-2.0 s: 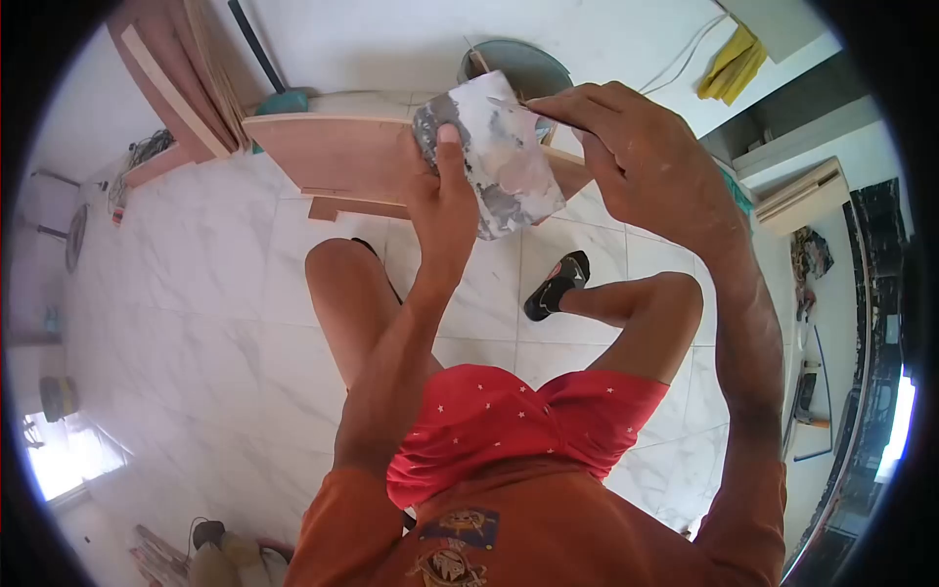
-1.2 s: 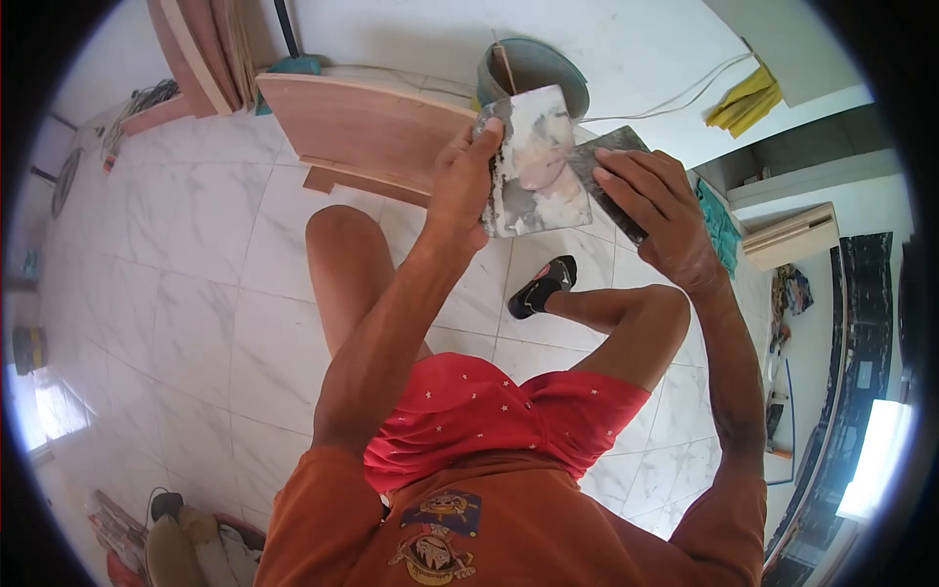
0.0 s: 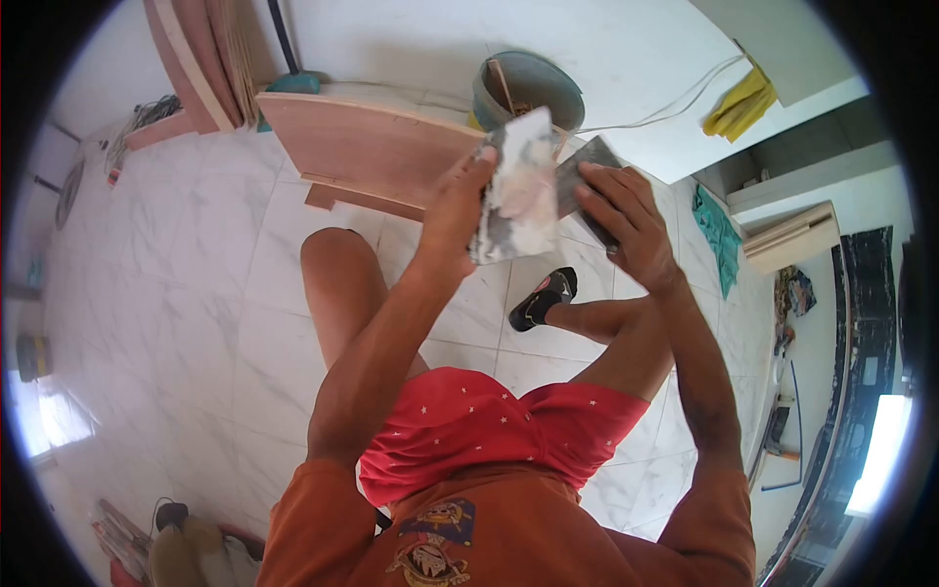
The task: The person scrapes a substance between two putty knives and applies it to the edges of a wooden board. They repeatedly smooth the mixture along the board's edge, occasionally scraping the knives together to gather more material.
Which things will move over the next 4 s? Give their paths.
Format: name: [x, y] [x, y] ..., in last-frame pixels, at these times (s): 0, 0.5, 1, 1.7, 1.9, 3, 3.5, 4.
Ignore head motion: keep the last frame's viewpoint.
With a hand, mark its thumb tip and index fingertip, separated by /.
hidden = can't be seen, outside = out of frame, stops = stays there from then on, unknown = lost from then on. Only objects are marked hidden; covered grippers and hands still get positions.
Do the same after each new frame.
putty-covered wide scraper: [516, 188] [510, 189] [525, 237] [511, 202] [513, 208] [503, 185] [500, 153] [560, 178]
dark steel putty knife: [591, 188] [638, 197] [598, 203] [640, 225] [620, 180] [619, 202] [602, 268] [561, 255]
left hand: [487, 152]/[512, 149] [491, 146]/[511, 146] [536, 180]/[558, 188] [509, 157]/[529, 165] [508, 163]/[528, 173] [493, 152]/[516, 158] [464, 139]/[457, 127] [534, 199]/[524, 172]
right hand: [601, 228]/[577, 189] [640, 211]/[643, 181] [610, 164]/[593, 168] [649, 231]/[643, 211] [633, 208]/[626, 175] [630, 221]/[628, 199] [621, 255]/[610, 257] [583, 243]/[572, 234]

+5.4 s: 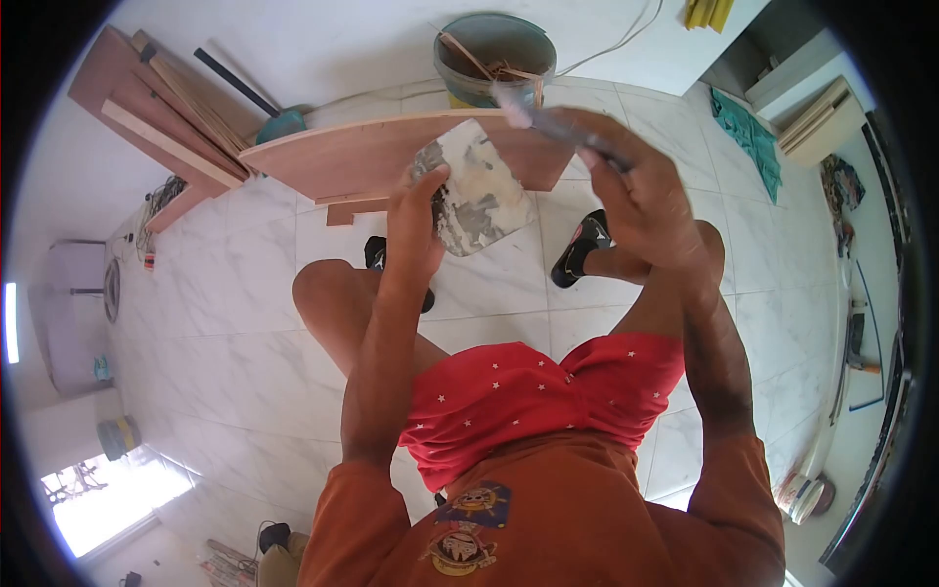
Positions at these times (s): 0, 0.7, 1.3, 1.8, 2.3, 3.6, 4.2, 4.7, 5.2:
putty-covered wide scraper: [472, 188] [449, 171] [449, 179] [415, 153] [448, 157] [422, 179] [417, 182] [421, 182] [418, 171]
dark steel putty knife: [560, 129] [546, 172] [538, 167] [531, 237] [512, 214] [540, 164] [511, 184] [517, 173] [519, 151]
left hand: [442, 165]/[456, 153] [411, 148]/[431, 132] [413, 152]/[433, 143] [387, 168]/[384, 151] [448, 177]/[427, 164] [381, 154]/[401, 147] [386, 159]/[396, 142] [385, 162]/[402, 148] [380, 159]/[403, 146]
right hand: [590, 160]/[554, 116] [584, 196]/[539, 161] [571, 219]/[522, 175] [539, 231]/[537, 245] [526, 204]/[519, 208] [587, 239]/[529, 163] [543, 217]/[493, 178] [547, 223]/[484, 175] [562, 221]/[490, 153]

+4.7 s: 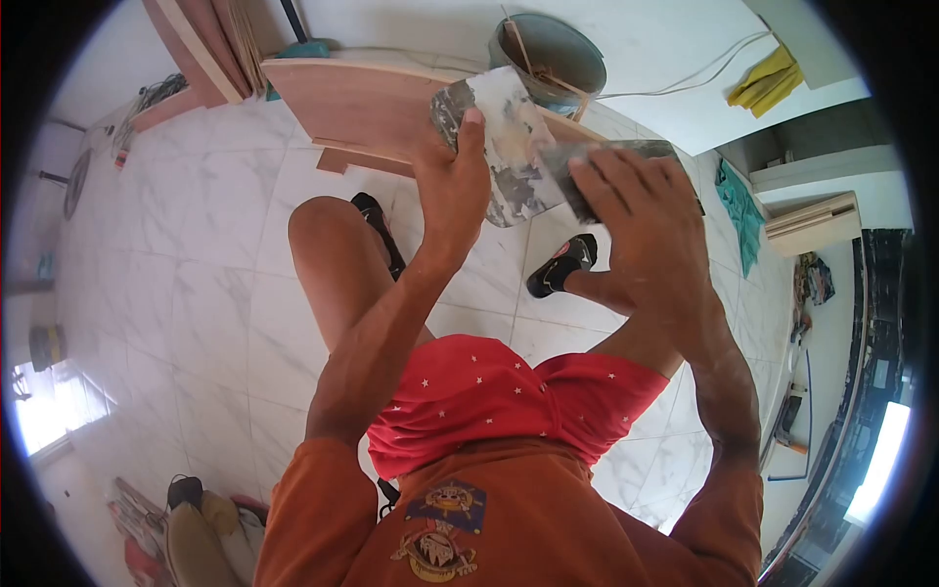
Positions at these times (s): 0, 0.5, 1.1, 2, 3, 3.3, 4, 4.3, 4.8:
putty-covered wide scraper: [497, 147] [506, 134] [503, 133] [524, 142] [601, 149] [586, 157] [471, 206] [441, 186] [392, 181]
dark steel putty knife: [602, 176] [612, 158] [613, 155] [622, 170] [614, 234] [611, 232] [652, 201] [512, 195] [514, 154]
left hand: [473, 111]/[488, 106] [476, 105]/[496, 104] [474, 104]/[491, 97] [486, 102]/[513, 99] [581, 180]/[561, 140] [572, 190]/[561, 151] [446, 167]/[462, 166] [422, 151]/[445, 147] [361, 136]/[395, 142]
right hand: [605, 231]/[577, 166] [617, 235]/[596, 149] [616, 243]/[592, 144] [648, 215]/[612, 169] [635, 227]/[617, 228] [639, 218]/[621, 214] [662, 242]/[661, 192] [545, 235]/[512, 199] [538, 181]/[521, 156]

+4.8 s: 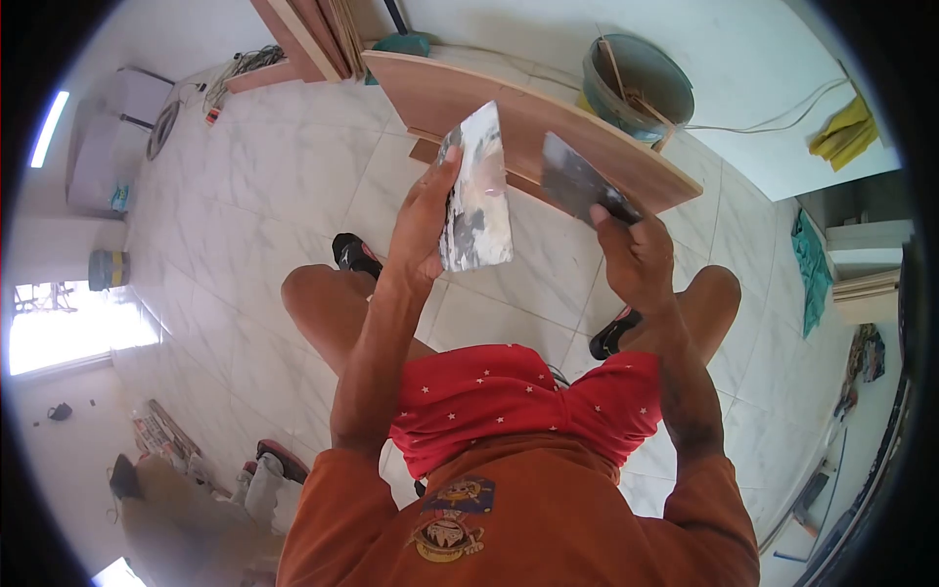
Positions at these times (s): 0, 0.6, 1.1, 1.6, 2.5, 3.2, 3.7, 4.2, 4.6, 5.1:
putty-covered wide scraper: [474, 191] [490, 180] [454, 164] [428, 161] [416, 82] [417, 101] [524, 99] [579, 108] [599, 118] [563, 100]
dark steel putty knife: [584, 183] [519, 222] [553, 252] [522, 352] [458, 267] [509, 197] [621, 151] [622, 133] [635, 144] [711, 187]
gray and yellow bucket stool: [558, 376] [558, 376] [558, 376] [507, 354] [491, 290] [508, 304] stops
left hand: [450, 147]/[481, 156] [472, 160]/[505, 160] [431, 136]/[457, 145] [399, 130]/[411, 142] [404, 54]/[420, 68] [406, 68]/[423, 82] [523, 63]/[534, 75] [583, 72]/[593, 81] [601, 81]/[609, 89] [567, 66]/[572, 74]
right hand: [602, 212]/[591, 186] [542, 260]/[516, 224] [560, 246]/[554, 254] [523, 340]/[519, 351] [458, 250]/[454, 266] [528, 185]/[516, 190] [642, 180]/[636, 149] [653, 166]/[623, 120] [665, 167]/[638, 137] [724, 198]/[720, 185]

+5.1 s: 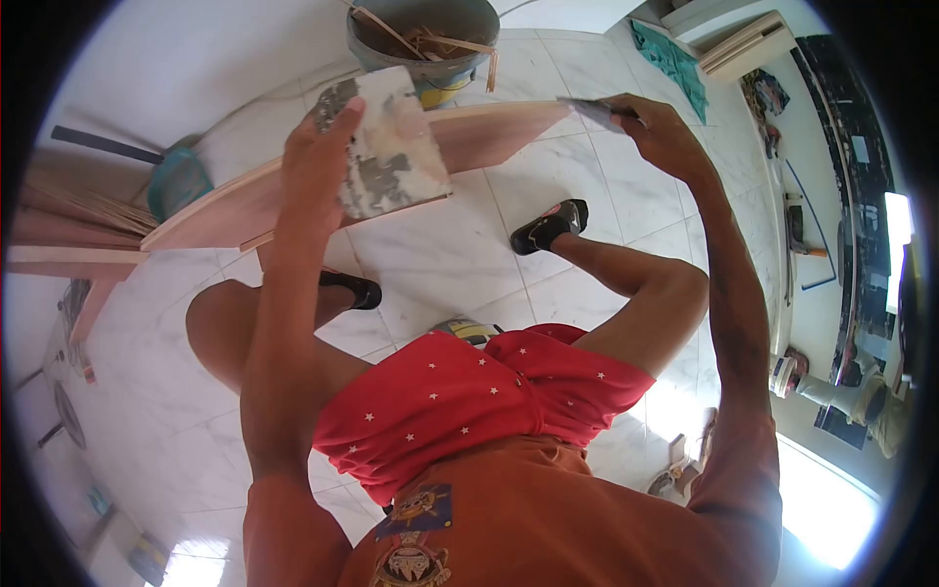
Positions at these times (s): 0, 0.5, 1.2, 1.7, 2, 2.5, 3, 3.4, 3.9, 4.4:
putty-covered wide scraper: [381, 144] [389, 159] [373, 146] [387, 149] [390, 153] [390, 155] [391, 157] [391, 159] [392, 163] [398, 163]
dark steel putty knife: [596, 113] [582, 102] [590, 114] [589, 116] [577, 111] [578, 117] [580, 126] [570, 112] [580, 108] [578, 119]
left hand: [357, 100]/[366, 100] [368, 114]/[377, 119] [351, 113]/[361, 118] [366, 110]/[379, 116] stops
right hand: [618, 119]/[603, 104] [593, 106]/[577, 96] [614, 122]/[590, 108] [618, 121]/[594, 107] [607, 121]/[584, 105] [610, 133]/[586, 113] [607, 139]/[585, 117] [591, 131]/[577, 112] [601, 122]/[583, 105] [602, 137]/[583, 116]

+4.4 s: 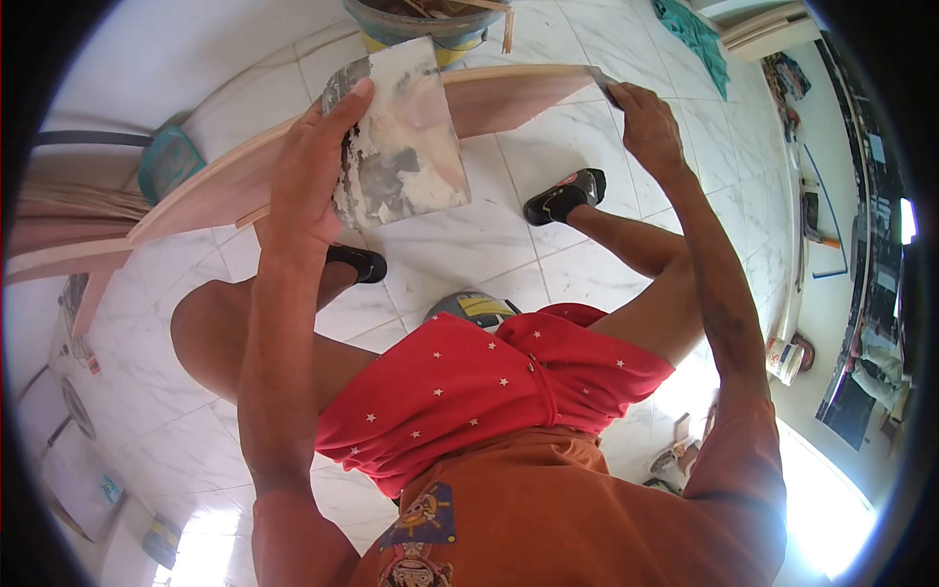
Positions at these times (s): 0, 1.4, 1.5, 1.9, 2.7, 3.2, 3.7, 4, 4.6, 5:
putty-covered wide scraper: [398, 134] [432, 136] [437, 135] [432, 137] [395, 130] [391, 129] [392, 132] [395, 134] [376, 139] [365, 143]
dark steel putty knife: [605, 87] [574, 100] [539, 125] [512, 159] [567, 71] [590, 78] [593, 77] [588, 83] [589, 66] [565, 67]
left hand: [362, 83]/[381, 85] [407, 89]/[419, 89] [414, 87]/[425, 86] [410, 89]/[419, 87] [363, 87]/[374, 85] [356, 84]/[369, 85] [359, 86]/[373, 87] [357, 89]/[372, 91] [335, 94]/[351, 93] [320, 99]/[341, 95]
right hand: [630, 108]/[611, 84] [609, 140]/[577, 102] [593, 150]/[550, 113] [569, 175]/[520, 150] [587, 75]/[562, 63] [614, 89]/[583, 68] [629, 95]/[600, 71] [625, 102]/[596, 79] [608, 74]/[603, 64] [585, 79]/[580, 69]

